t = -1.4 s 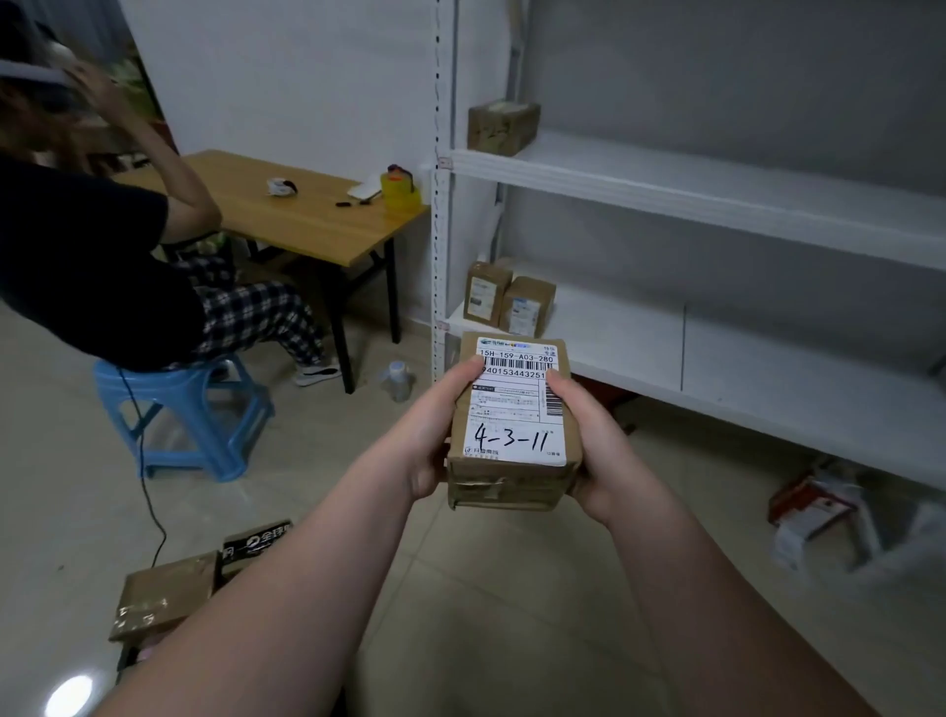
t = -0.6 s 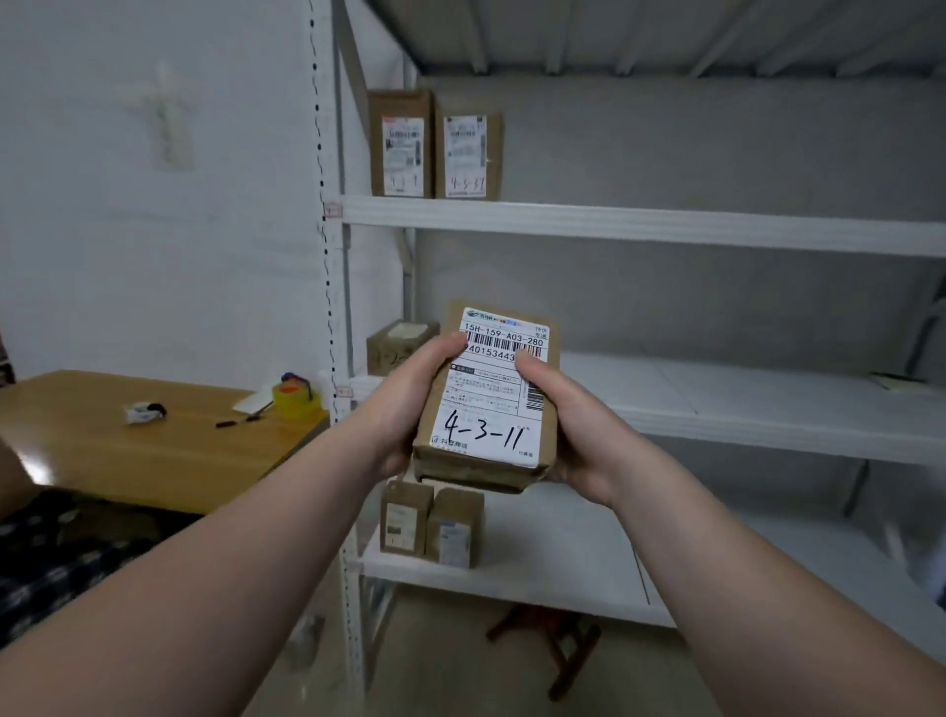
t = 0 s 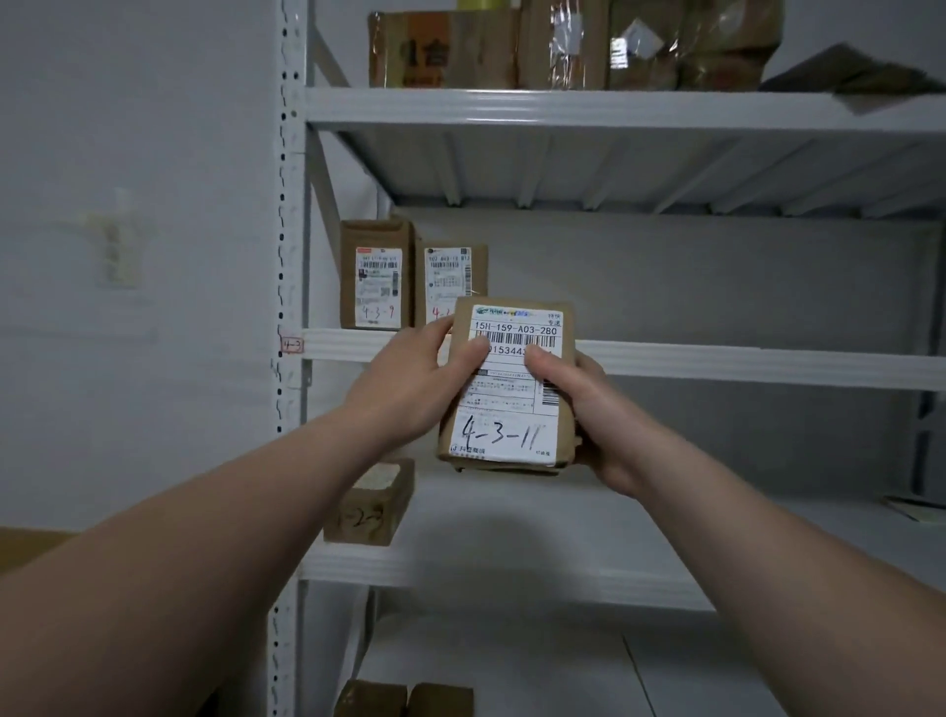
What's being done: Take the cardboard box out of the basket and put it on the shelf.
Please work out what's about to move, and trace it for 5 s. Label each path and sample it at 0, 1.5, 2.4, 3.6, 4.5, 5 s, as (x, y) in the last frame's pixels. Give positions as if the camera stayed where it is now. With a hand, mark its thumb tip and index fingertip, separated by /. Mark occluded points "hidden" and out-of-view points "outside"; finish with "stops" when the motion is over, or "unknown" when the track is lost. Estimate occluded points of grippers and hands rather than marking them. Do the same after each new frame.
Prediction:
small cardboard box marked 4-3-11: (510, 384) (521, 298) (508, 297) stops
left hand: (496, 326)/(479, 324) (492, 267)/(480, 229) (483, 275)/(472, 234) (464, 289)/(465, 244) (450, 374)/(444, 320) (493, 494)/(477, 426)
right hand: (516, 351)/(527, 350) (526, 296)/(537, 282) (525, 313)/(518, 290) (521, 303)/(534, 286) (485, 377)/(498, 334) (531, 486)/(537, 423)

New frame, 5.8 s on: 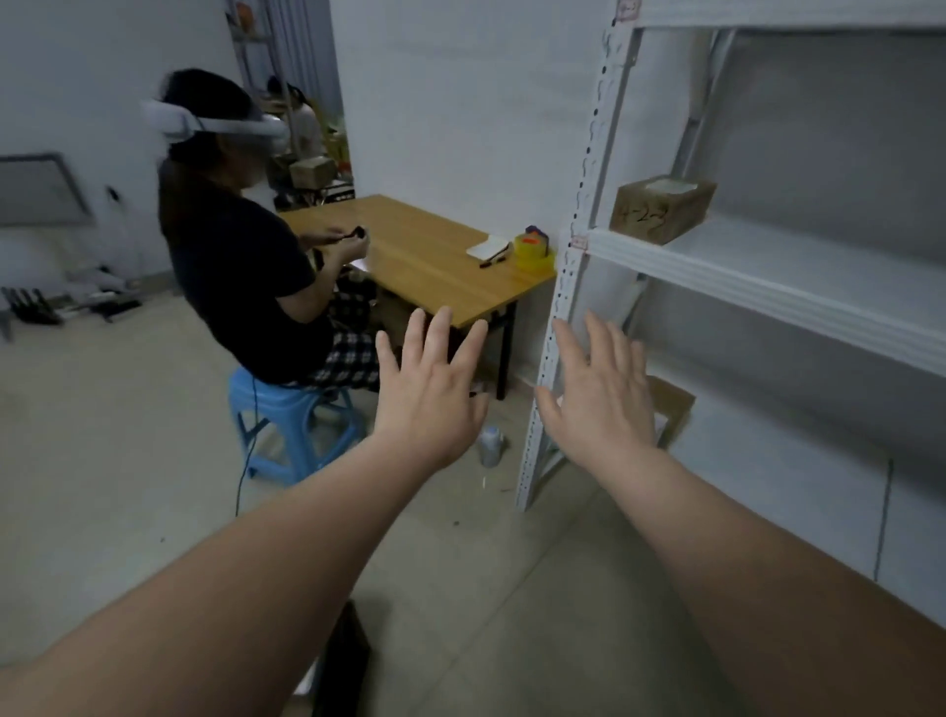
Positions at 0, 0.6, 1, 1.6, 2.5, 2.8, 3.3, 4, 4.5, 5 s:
cardboard box marked 4-3-41: hidden hidden (207, 629) (207, 629) (207, 629) (196, 630) (138, 638) outside outside (98, 664)
left hand: (491, 382)/(479, 310) (173, 629)/(146, 543) outside outside (98, 700)/(94, 637) (110, 707)/(104, 644) (72, 691)/(61, 618) outside outside outside/(23, 710)
right hand: (537, 376)/(562, 309) (272, 595)/(287, 502) (198, 714)/(209, 617) outside/(95, 674) (183, 666)/(200, 601) (184, 678)/(207, 598) (105, 649)/(157, 592) outside/(29, 578) outside (59, 655)/(113, 643)

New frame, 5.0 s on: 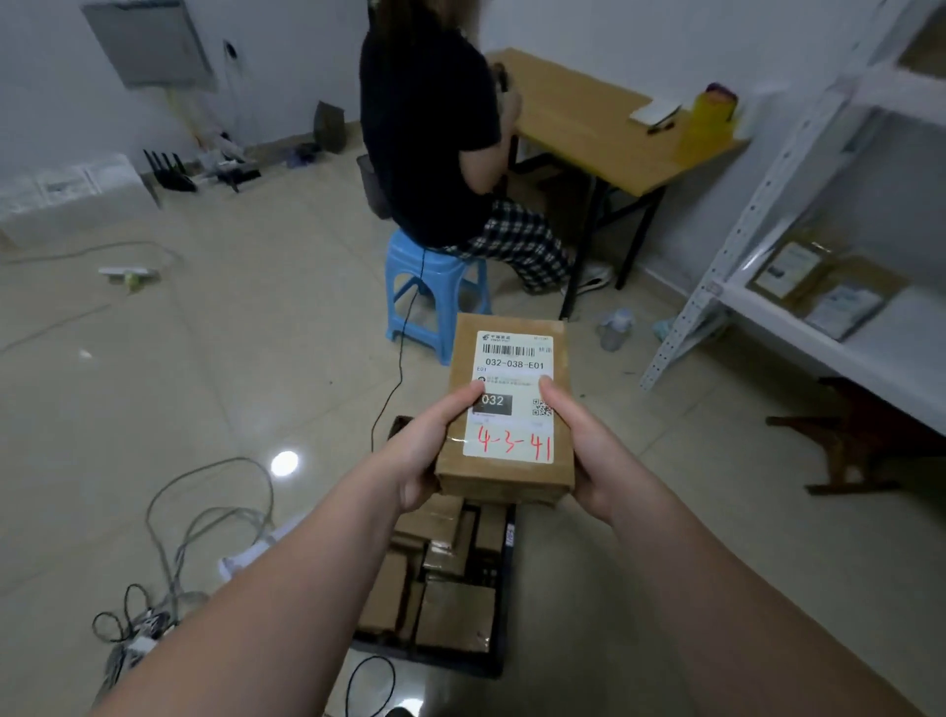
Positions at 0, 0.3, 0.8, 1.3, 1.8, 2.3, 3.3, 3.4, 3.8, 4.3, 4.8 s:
cardboard box marked 4-3-41: (507, 407) (743, 445) outside outside outside outside outside outside outside outside outside
left hand: (485, 388)/(505, 417) (744, 405)/(757, 454) outside outside outside outside outside outside outside outside outside
right hand: (533, 382)/(520, 393) (803, 423)/(754, 430) outside outside outside outside unknown

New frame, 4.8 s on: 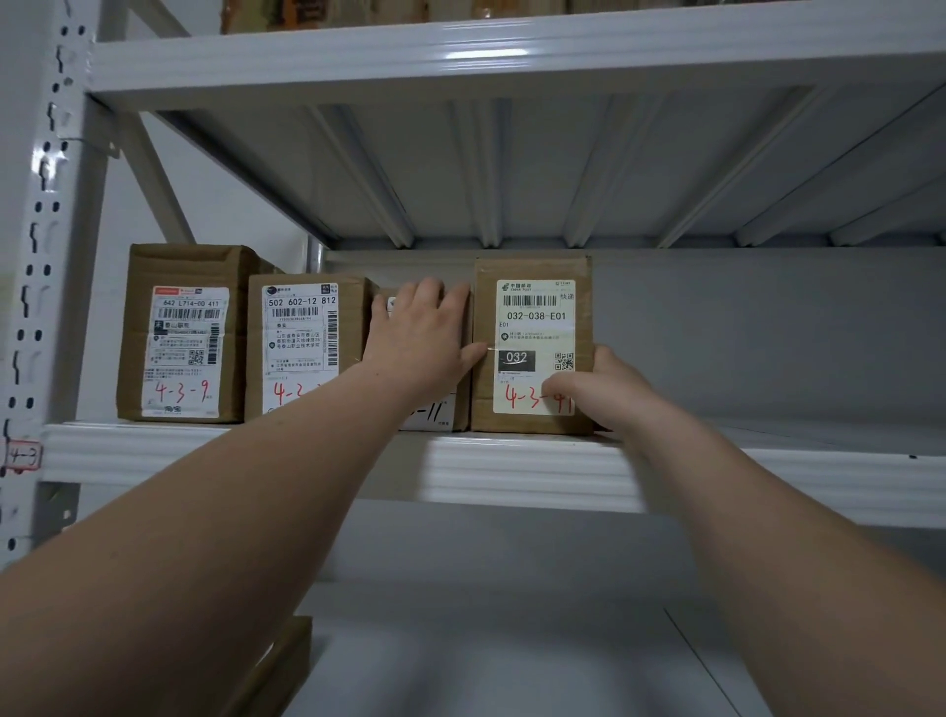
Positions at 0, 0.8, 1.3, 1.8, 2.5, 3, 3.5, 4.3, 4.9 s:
left hand: (488, 336)/(463, 277) (473, 363)/(459, 284) (422, 457)/(412, 341) unknown
right hand: (545, 386)/(563, 357) (535, 356)/(573, 289) (487, 466)/(513, 379) unknown

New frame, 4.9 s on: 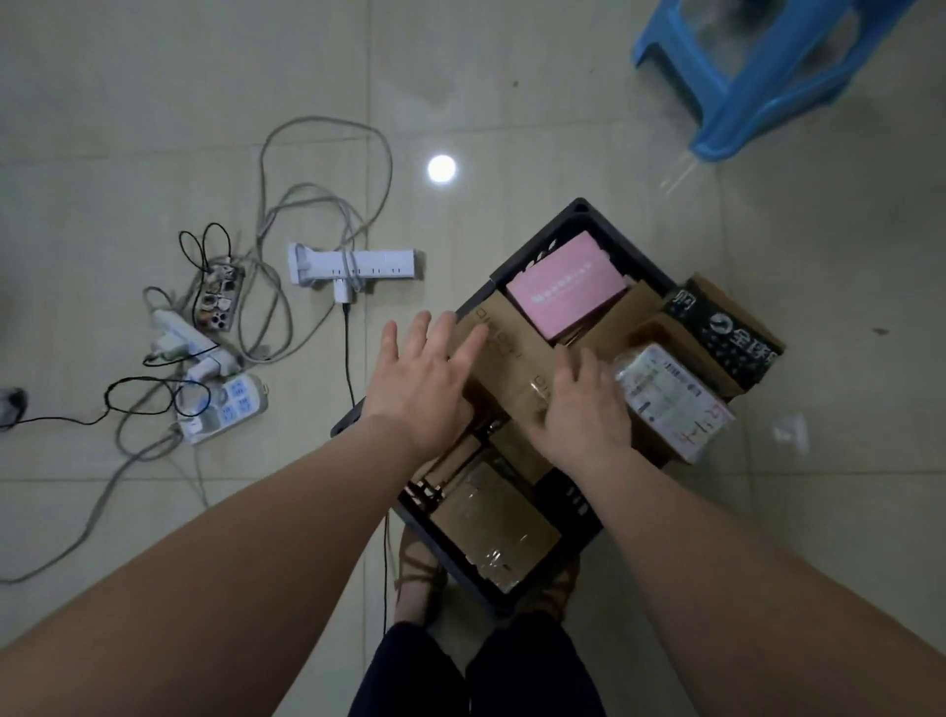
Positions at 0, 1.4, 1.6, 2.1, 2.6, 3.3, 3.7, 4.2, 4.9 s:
long cardboard box marked 4-1-6: (513, 359) (609, 85) outside outside hidden hidden hidden hidden hidden

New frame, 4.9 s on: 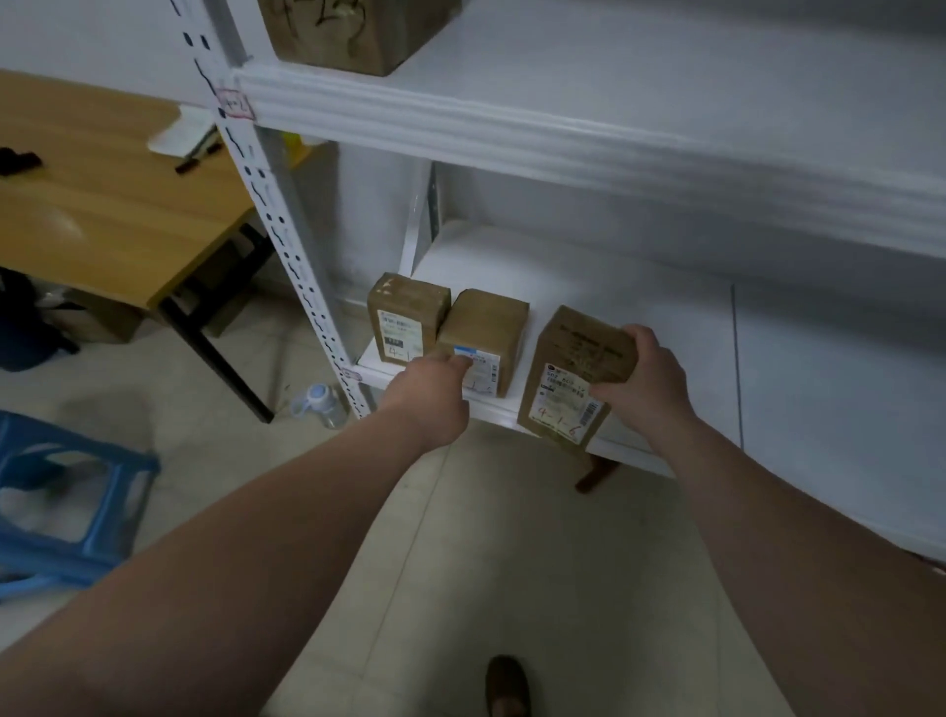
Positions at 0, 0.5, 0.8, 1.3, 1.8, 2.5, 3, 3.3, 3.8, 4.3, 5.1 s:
long cardboard box marked 4-1-6: (576, 377) (553, 354) (549, 351) (548, 350) (551, 368) (551, 368) (551, 368) (551, 368) hidden hidden hidden
left hand: (458, 398)/(465, 359) (472, 374)/(499, 325) (478, 377)/(500, 333) (473, 370)/(490, 322) (421, 309)/(427, 234) unknown
right hand: (593, 390)/(613, 333) (573, 357)/(574, 316) (571, 353)/(572, 311) (557, 358)/(573, 291) (538, 297)/(566, 204) unknown

